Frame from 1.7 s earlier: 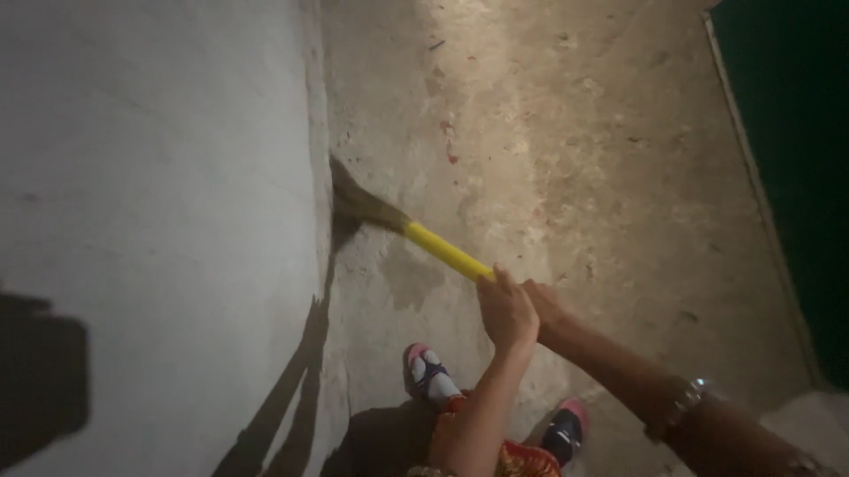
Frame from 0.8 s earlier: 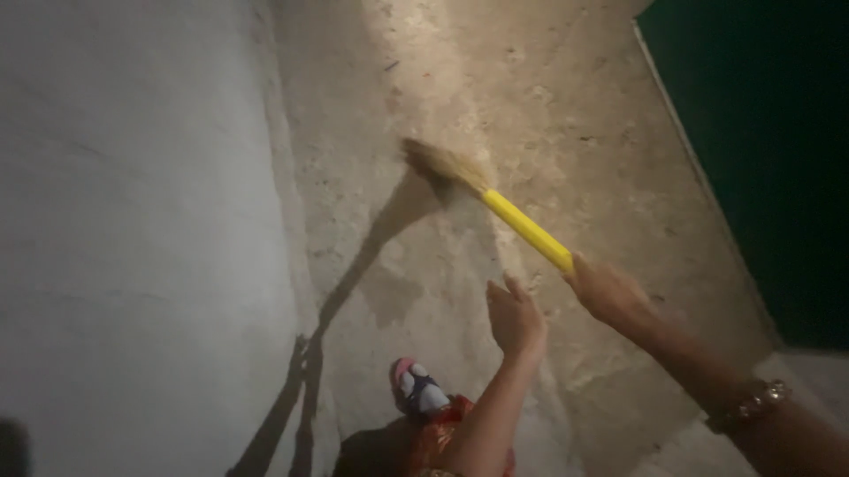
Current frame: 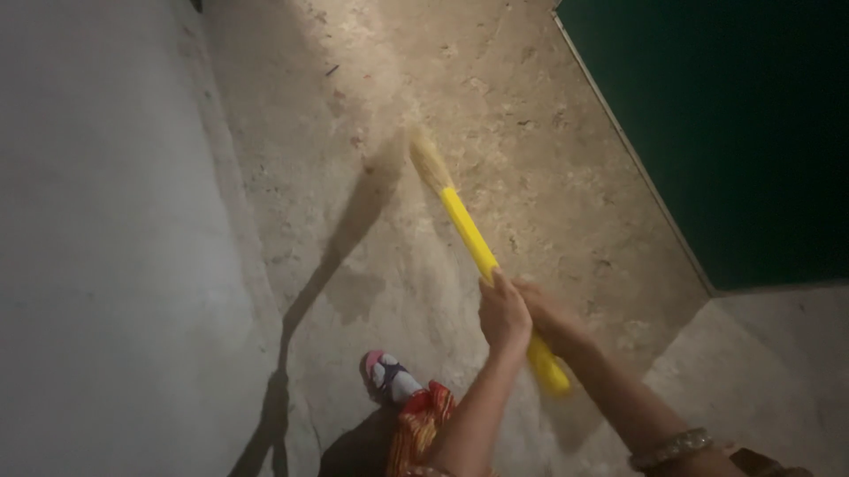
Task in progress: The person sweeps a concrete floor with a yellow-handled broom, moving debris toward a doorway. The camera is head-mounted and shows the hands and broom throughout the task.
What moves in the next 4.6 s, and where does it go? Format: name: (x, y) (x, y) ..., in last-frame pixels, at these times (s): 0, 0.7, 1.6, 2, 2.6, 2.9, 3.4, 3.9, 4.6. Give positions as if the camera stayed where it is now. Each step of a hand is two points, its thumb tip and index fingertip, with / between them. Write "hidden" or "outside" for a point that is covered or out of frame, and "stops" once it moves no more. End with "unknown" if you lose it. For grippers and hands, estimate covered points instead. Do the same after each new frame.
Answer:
yellow-handled grass broom: (471, 238) (439, 273) (403, 229) (404, 239) (418, 232) (405, 205) (409, 202) (423, 195) (426, 177)
left hand: (499, 270)/(490, 279) (440, 282)/(435, 307) (417, 244)/(411, 263) (408, 256)/(411, 276) (418, 252)/(419, 274) (421, 233)/(426, 248) (410, 222)/(421, 240) (425, 217)/(433, 239) (421, 195)/(430, 220)
right hand: (502, 294)/(493, 297) (415, 326)/(415, 313) (409, 279)/(398, 284) (397, 292)/(390, 289) (400, 288)/(393, 286) (421, 272)/(414, 277) (417, 273)/(422, 272) (423, 254)/(418, 257) (425, 232)/(421, 240)

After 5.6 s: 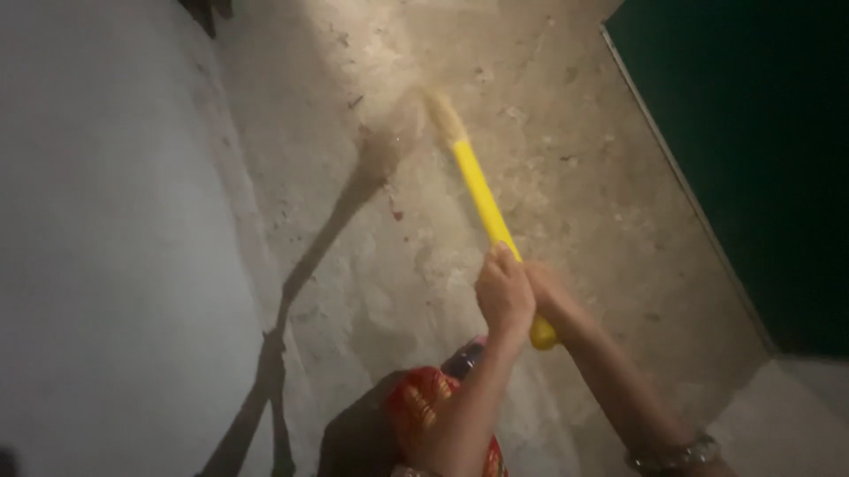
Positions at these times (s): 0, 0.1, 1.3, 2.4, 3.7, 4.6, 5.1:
yellow-handled grass broom: (487, 209) (512, 205) (456, 180) (391, 195) (334, 173) (343, 144) (349, 124)
left hand: (502, 243)/(509, 253) (514, 243)/(520, 255) (500, 226)/(501, 235) (437, 226)/(439, 235) (366, 199)/(372, 211) (343, 177)/(355, 191) (355, 168)/(369, 183)
right hand: (503, 268)/(500, 279) (514, 260)/(504, 276) (500, 242)/(506, 249) (451, 250)/(452, 258) (389, 246)/(386, 235) (369, 197)/(376, 204) (382, 174)/(389, 182)

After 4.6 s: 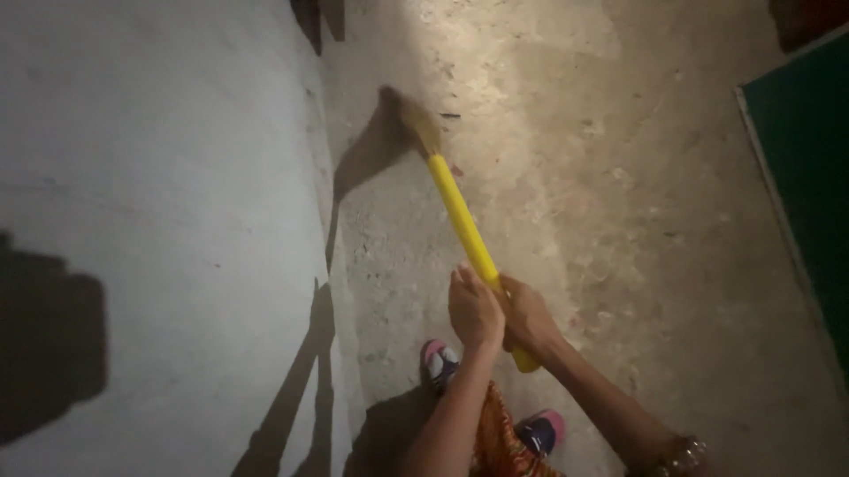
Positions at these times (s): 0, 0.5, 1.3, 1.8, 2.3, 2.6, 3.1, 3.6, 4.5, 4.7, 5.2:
yellow-handled grass broom: (463, 223) (471, 199) (583, 185) (624, 186) (633, 210) (666, 163) (675, 172) (687, 196) (614, 170) (619, 142) (575, 145)
left hand: (461, 263)/(462, 268) (472, 252)/(477, 260) (609, 244)/(602, 257) (675, 240)/(662, 264) (696, 239)/(665, 248) (698, 228)/(663, 240) (721, 230)/(705, 251) (762, 224)/(741, 244) (654, 204)/(633, 217) (638, 186)/(626, 204) (591, 164)/(584, 188)
right hand: (486, 291)/(487, 292) (502, 264)/(503, 267) (637, 264)/(643, 256) (692, 253)/(695, 246) (727, 279)/(722, 262) (737, 241)/(737, 221) (749, 246)/(746, 228) (787, 262)/(782, 242) (627, 250)/(600, 256) (624, 240)/(595, 243) (574, 231)/(554, 234)

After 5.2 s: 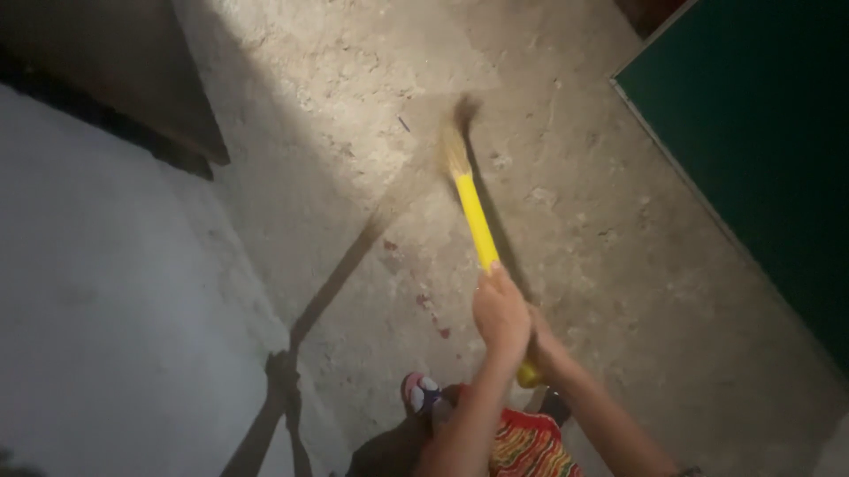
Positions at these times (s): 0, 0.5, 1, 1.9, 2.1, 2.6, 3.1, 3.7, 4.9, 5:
yellow-handled grass broom: (480, 232) (509, 241) (555, 206) (550, 177) (547, 163) (526, 154) (557, 154) (565, 132) (524, 85) (545, 93)
left hand: (496, 264)/(501, 277) (514, 269)/(518, 288) (547, 227)/(548, 250) (552, 201)/(556, 223) (554, 191)/(553, 219) (556, 178)/(556, 197) (557, 171)/(556, 193) (556, 162)/(552, 182) (512, 106)/(507, 130) (514, 109)/(504, 129)
right hand: (509, 305)/(494, 308) (530, 299)/(507, 300) (562, 267)/(558, 290) (558, 226)/(554, 236) (578, 228)/(577, 237) (567, 216)/(558, 229) (575, 207)/(572, 215) (579, 181)/(578, 191) (545, 142)/(542, 151) (550, 143)/(550, 154)

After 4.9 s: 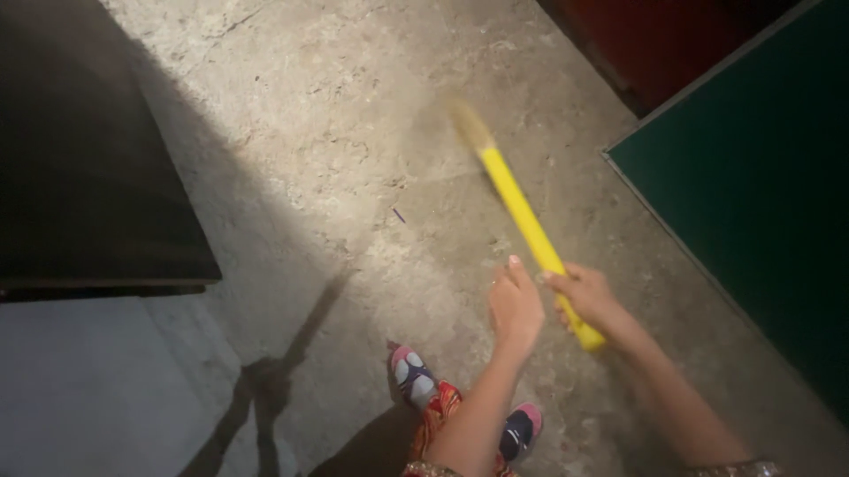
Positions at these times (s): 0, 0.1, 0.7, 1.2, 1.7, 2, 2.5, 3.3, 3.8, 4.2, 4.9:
yellow-handled grass broom: (521, 215) (544, 218) (513, 209) (466, 214) (496, 218) (481, 194) (447, 211) (452, 294) (401, 329) (355, 355) (367, 345)
left hand: (514, 259)/(509, 267) (516, 261)/(506, 266) (513, 252)/(513, 264) (503, 247)/(496, 254) (507, 246)/(501, 256) (504, 238)/(499, 247) (471, 243)/(473, 253) (454, 326)/(468, 340) (400, 363)/(419, 373) (366, 381)/(385, 392) (394, 388)/(407, 387)
right hand: (548, 277)/(546, 281) (554, 271)/(554, 279) (537, 274)/(531, 271) (520, 279)/(507, 277) (520, 267)/(508, 272) (517, 264)/(510, 253) (494, 273)/(477, 273) (468, 345)/(456, 344) (425, 381)/(418, 379) (384, 421)/(384, 416) (410, 421)/(404, 403)

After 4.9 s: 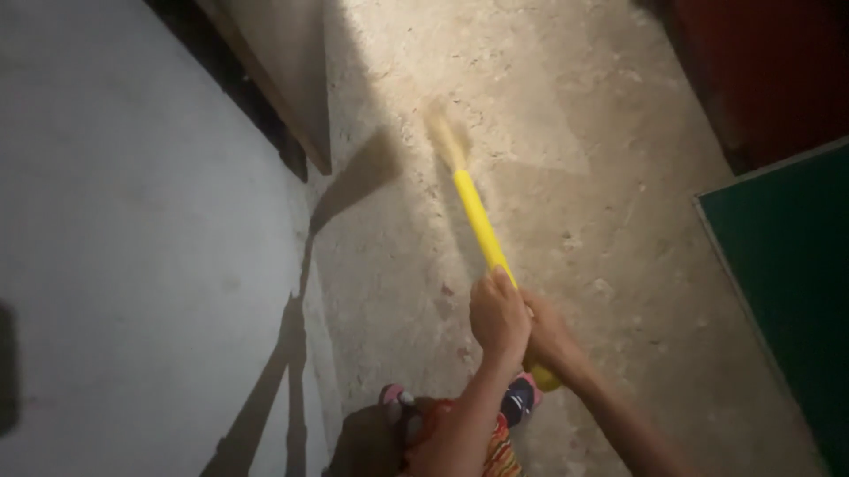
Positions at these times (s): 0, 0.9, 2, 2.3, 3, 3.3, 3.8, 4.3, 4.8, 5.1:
yellow-handled grass broom: (483, 232) (495, 266) (538, 231) (565, 205) (553, 166) (496, 196) (546, 143) (557, 143) (555, 185) (553, 154)
left hand: (500, 269)/(499, 283) (542, 283)/(526, 300) (621, 223)/(610, 252) (621, 216)/(603, 243) (562, 169)/(558, 205) (560, 164)/(560, 201) (560, 159)/(561, 191) (546, 171)/(548, 199) (564, 168)/(560, 197) (553, 178)/(553, 204)
right hand: (499, 305)/(492, 294) (551, 317)/(547, 323) (599, 290)/(591, 271) (593, 254)/(597, 252) (590, 224)/(592, 223) (562, 247)/(570, 248) (602, 199)/(596, 194) (607, 183)/(602, 173) (622, 210)/(611, 202) (618, 201)/(609, 186)

